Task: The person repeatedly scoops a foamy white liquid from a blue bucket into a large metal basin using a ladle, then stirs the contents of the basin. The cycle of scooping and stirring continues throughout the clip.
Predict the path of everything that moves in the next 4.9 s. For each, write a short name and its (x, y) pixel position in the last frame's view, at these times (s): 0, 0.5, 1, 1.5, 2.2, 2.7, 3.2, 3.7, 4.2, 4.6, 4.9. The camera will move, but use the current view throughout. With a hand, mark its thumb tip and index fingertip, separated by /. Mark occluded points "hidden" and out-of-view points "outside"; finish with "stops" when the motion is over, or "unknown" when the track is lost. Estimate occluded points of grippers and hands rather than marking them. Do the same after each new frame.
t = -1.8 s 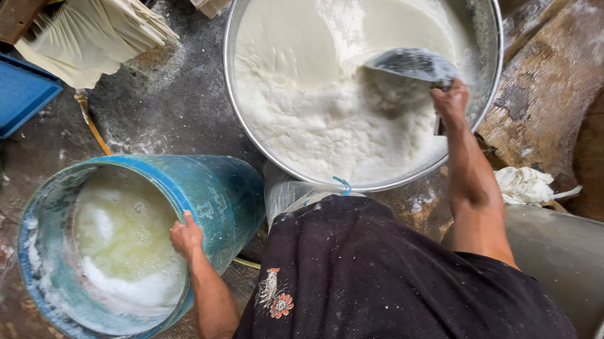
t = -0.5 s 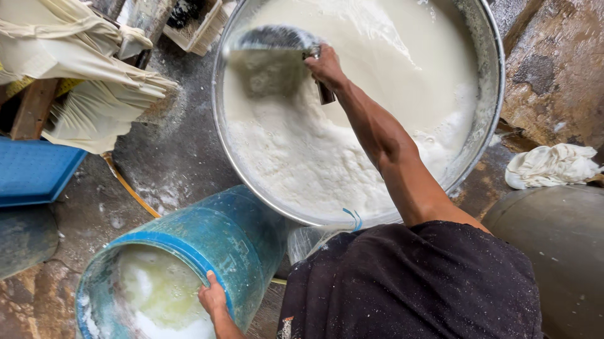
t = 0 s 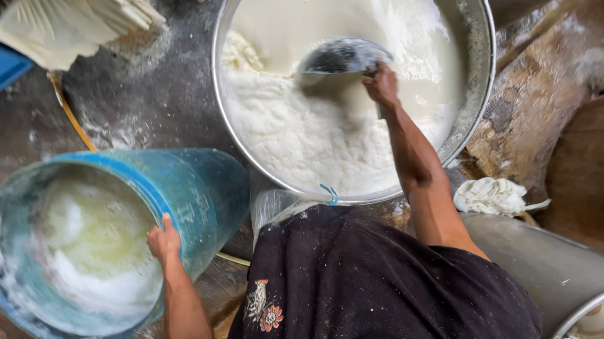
large metal ladle: (347, 58) (417, 96) (381, 77) (300, 7) (327, 62) (389, 102) (353, 52) (269, 7) (316, 63) (373, 93) (386, 111)
left hand: (167, 211)/(162, 227) (169, 215)/(166, 224) (165, 216)/(162, 223) (161, 218)/(158, 225) (252, 132)/(245, 113) (258, 128)/(243, 108) (255, 135)/(241, 114) (253, 140)/(239, 121) (258, 140)/(242, 120) (260, 135)/(243, 115) (260, 135)/(244, 115)
right hand: (367, 77)/(375, 66) (430, 136)/(436, 130) (380, 119)/(383, 120) (325, 46)/(326, 44) (347, 78)/(354, 69) (402, 142)/(408, 135) (349, 101)/(351, 104) (299, 38)/(302, 32) (333, 82)/(341, 69) (390, 123)/(396, 116) (389, 153)/(392, 148)

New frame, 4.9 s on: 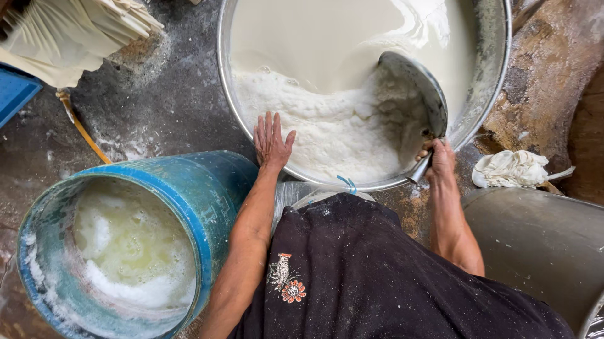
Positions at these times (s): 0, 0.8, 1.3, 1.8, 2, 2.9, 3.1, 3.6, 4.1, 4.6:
large metal ladle: (421, 98) (305, 1) (340, 62) (436, 97) (433, 103) outside (309, 19) (353, 66) (367, 82) (108, 120)
left hand: (294, 132)/(276, 114) (294, 137)/(275, 118) (294, 139)/(275, 119) (299, 135)/(279, 115) (299, 134)/(279, 115) (299, 141)/(279, 121) (297, 139)/(276, 120) (303, 126)/(281, 108) (194, 227)/(164, 227) (169, 290)/(156, 293)
right hand: (427, 141)/(429, 135) (334, 36)/(335, 31) (363, 75)/(367, 60) (449, 131)/(454, 124) (439, 144)/(445, 139) (346, 19)/(349, 14) (335, 33)/(337, 26) (365, 72)/(370, 77) (396, 92)/(397, 78) (187, 171)/(189, 173)

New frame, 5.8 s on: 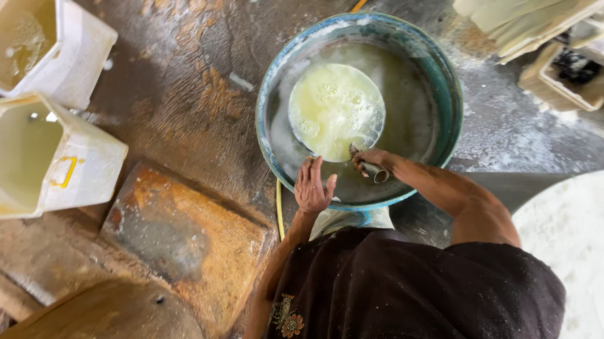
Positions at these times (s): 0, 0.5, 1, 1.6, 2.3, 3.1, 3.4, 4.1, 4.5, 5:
large metal ladle: (337, 113) (439, 145) (542, 257) (596, 312) outside (395, 63) (366, 41) (326, 84) (393, 94) (533, 212)
left hand: (334, 174)/(319, 156) (337, 179)/(328, 164) (364, 181)/(359, 167) (370, 178)/(358, 172) (342, 169)/(336, 159) (314, 139)/(301, 123) (310, 135)/(295, 119) (310, 135)/(291, 114) (311, 136)/(294, 117) (310, 122)/(297, 112)
right hand: (354, 158)/(353, 160) (448, 210)/(445, 217) (506, 300)/(503, 302) (540, 305)/(537, 307) outside (395, 118)/(396, 125) (392, 76)/(411, 68) (339, 132)/(339, 134) (405, 155)/(405, 163) (498, 256)/(494, 259)

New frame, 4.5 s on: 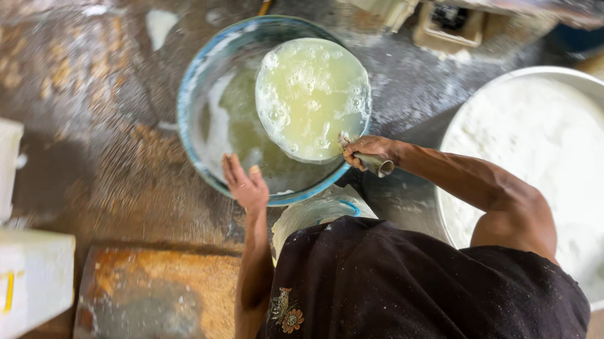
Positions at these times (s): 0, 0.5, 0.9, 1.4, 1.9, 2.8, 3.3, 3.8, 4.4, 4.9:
large metal ladle: (313, 102) (475, 156) (549, 178) (564, 212) outside (555, 146) (522, 175) (568, 259) (555, 218) (554, 134)
left hand: (254, 166)/(232, 155) (249, 153)/(234, 149) (327, 156)/(315, 145) (349, 127)/(337, 123) (351, 121)/(338, 122) (341, 126)/(327, 128) (335, 125)/(317, 129) (339, 131)/(324, 134) stops
right hand: (346, 151)/(349, 157) (465, 207)/(463, 210) (507, 202)/(505, 206) (514, 222)/(515, 222) (578, 312)/(585, 316) (541, 175)/(545, 174) (519, 202)/(542, 192) (562, 291)/(584, 288) (520, 246)/(520, 248) (542, 168)/(556, 161)

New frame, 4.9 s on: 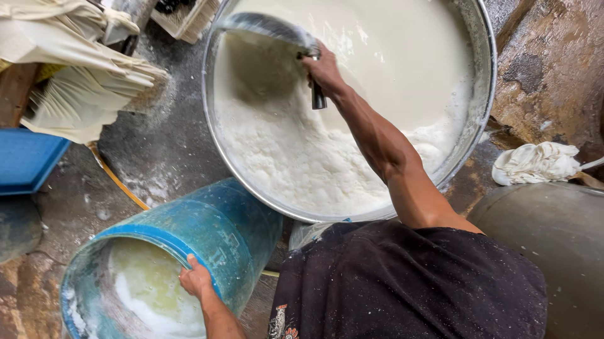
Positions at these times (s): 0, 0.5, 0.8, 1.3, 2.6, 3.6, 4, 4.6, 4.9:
large metal ladle: (274, 36) (308, 91) (356, 89) (401, 104) (302, 87) (369, 94) (304, 40) (286, 68) (332, 65)
left hand: (190, 253)/(190, 259) (189, 244)/(189, 253) (188, 247)/(189, 253) (187, 243)/(190, 253) (188, 245)/(189, 255) (189, 248)/(189, 250) (186, 245)/(172, 249) (245, 170)/(220, 162) (247, 163)/(221, 154)
right hand: (307, 64)/(309, 40) (337, 103)/(331, 73) (384, 107)/(388, 76) (421, 145)/(428, 133) (331, 96)/(324, 69) (389, 135)/(394, 127) (332, 80)/(334, 73) (315, 77)/(308, 46) (359, 75)/(359, 49)

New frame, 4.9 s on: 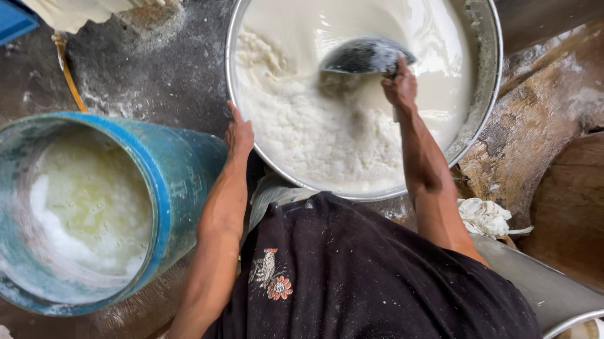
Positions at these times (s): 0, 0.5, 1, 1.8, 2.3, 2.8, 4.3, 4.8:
large metal ladle: (368, 58) (423, 93) (386, 57) (325, 42) (404, 75) (433, 112) (373, 62) (438, 108)
left hand: (251, 121)/(227, 100) (254, 113)/(229, 94) (252, 117)/(230, 99) (251, 123)/(229, 107) (255, 122)/(233, 105) (256, 120)/(233, 103) (255, 129)/(232, 113) (258, 125)/(236, 109)
right hand: (389, 77)/(398, 53) (436, 132)/(445, 122) (383, 100)/(385, 103) (349, 56)/(354, 24) (422, 97)/(434, 73) (438, 150)/(445, 140) (393, 80)/(404, 52) (450, 142)/(472, 123)

